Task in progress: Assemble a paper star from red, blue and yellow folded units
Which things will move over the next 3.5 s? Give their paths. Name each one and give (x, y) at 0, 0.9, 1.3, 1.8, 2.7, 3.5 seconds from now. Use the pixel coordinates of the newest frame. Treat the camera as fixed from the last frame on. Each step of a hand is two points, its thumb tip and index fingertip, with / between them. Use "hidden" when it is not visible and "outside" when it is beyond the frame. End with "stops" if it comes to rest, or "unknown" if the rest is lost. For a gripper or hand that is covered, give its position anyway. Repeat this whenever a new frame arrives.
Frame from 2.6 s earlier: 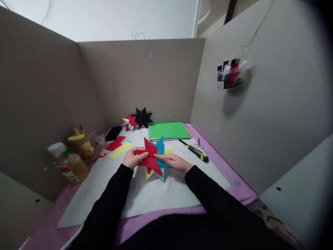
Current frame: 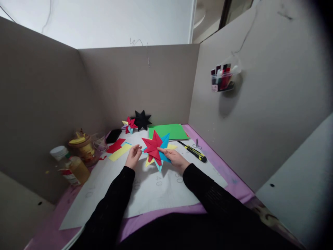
large red, blue and yellow paper star: (157, 150) (154, 158) stops
left hand: (141, 148)/(140, 146) (136, 149)/(137, 152) (136, 149)/(136, 152) (137, 148)/(137, 151) (149, 158)/(149, 157) (140, 150)/(139, 153)
right hand: (165, 151)/(157, 148) (161, 159)/(154, 158) (161, 158)/(154, 157) (163, 157)/(155, 156) (162, 160)/(153, 158) (162, 160)/(154, 158)

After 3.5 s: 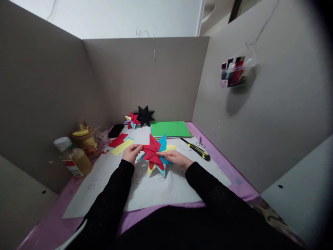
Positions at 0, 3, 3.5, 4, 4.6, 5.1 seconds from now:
large red, blue and yellow paper star: (157, 154) (150, 148) (150, 148) (150, 146) (154, 151) (151, 150)
left hand: (142, 145)/(141, 148) (144, 148)/(143, 146) (145, 148)/(143, 146) (144, 147)/(143, 145) (149, 151)/(146, 148) (145, 149)/(143, 147)

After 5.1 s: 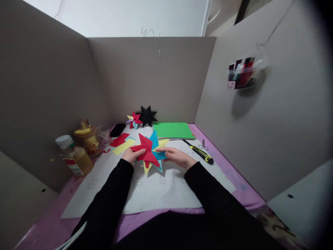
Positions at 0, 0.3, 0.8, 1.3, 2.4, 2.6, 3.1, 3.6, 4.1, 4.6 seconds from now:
large red, blue and yellow paper star: (152, 151) (153, 155) (153, 157) (157, 146) (153, 159) (154, 165) (158, 155) (158, 146) (151, 146) (155, 148)
left hand: (147, 150)/(145, 147) (150, 153)/(148, 150) (141, 145)/(140, 147) (144, 145)/(140, 142) (146, 159)/(146, 156) (148, 162)/(148, 160) (140, 144)/(140, 139) (150, 151)/(150, 151) (147, 147)/(145, 142) (151, 151)/(150, 148)
right hand: (165, 153)/(158, 152) (161, 161)/(153, 156) (162, 161)/(153, 156) (165, 152)/(157, 145) (184, 151)/(166, 148) (174, 162)/(161, 160) (169, 153)/(159, 151) (169, 153)/(160, 144) (172, 151)/(163, 140) (162, 153)/(161, 145)

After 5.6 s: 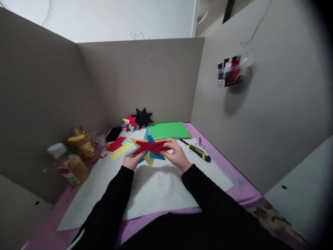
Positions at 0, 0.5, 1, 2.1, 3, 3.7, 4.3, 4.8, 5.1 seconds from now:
large red, blue and yellow paper star: (149, 148) (152, 149) (150, 148) (154, 151) (154, 150) (156, 151) (157, 152) (158, 156) (157, 162)
left hand: (146, 151)/(145, 148) (148, 154)/(147, 154) (148, 151)/(147, 150) (151, 155)/(150, 152) (150, 152)/(148, 148) (153, 153)/(149, 146) (154, 154)/(151, 147) (138, 149)/(144, 143) (147, 155)/(150, 148)
right hand: (161, 151)/(160, 147) (157, 152)/(160, 149) (159, 152)/(158, 150) (162, 156)/(160, 154) (162, 154)/(158, 146) (162, 155)/(159, 145) (161, 156)/(159, 146) (164, 159)/(160, 150) (164, 165)/(159, 157)

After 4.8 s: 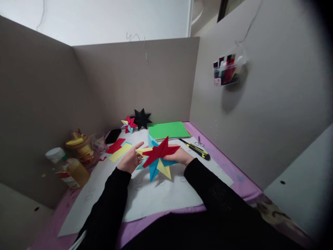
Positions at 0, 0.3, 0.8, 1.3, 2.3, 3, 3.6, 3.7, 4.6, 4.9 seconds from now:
large red, blue and yellow paper star: (158, 156) (157, 162) (158, 159) (159, 157) (156, 161) (154, 158) (154, 157) (154, 156) (149, 145) (152, 145)
left hand: (137, 151)/(143, 144) (147, 156)/(149, 149) (150, 160)/(151, 154) (146, 155)/(145, 155) (151, 162)/(155, 157) (151, 159)/(152, 155) (146, 154)/(152, 153) (149, 156)/(152, 154) (149, 152)/(149, 153) (146, 156)/(155, 148)
right hand: (164, 160)/(159, 150) (164, 165)/(158, 157) (165, 161)/(160, 155) (164, 159)/(161, 153) (161, 162)/(157, 152) (161, 155)/(159, 155) (161, 156)/(158, 149) (160, 154)/(159, 147) (144, 172)/(148, 146) (152, 157)/(151, 142)

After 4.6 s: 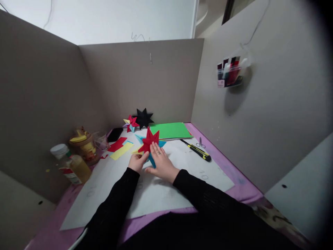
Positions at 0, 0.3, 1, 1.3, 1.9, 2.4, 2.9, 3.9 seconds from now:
large red, blue and yellow paper star: (150, 144) (153, 145) (155, 150) (154, 151) (155, 150) (150, 149) (149, 147) (153, 147)
left hand: (150, 152)/(151, 153) (148, 155)/(156, 147) (151, 153)/(151, 152) (151, 153)/(151, 152) (148, 154)/(148, 150) (149, 153)/(147, 147) (147, 152)/(145, 147) (153, 154)/(151, 150)
right hand: (145, 171)/(150, 145) (153, 156)/(153, 141) (158, 151)/(156, 149) (158, 151)/(156, 151) (158, 153)/(156, 151) (162, 147)/(161, 139) (162, 149)/(160, 140) (164, 148)/(169, 131)

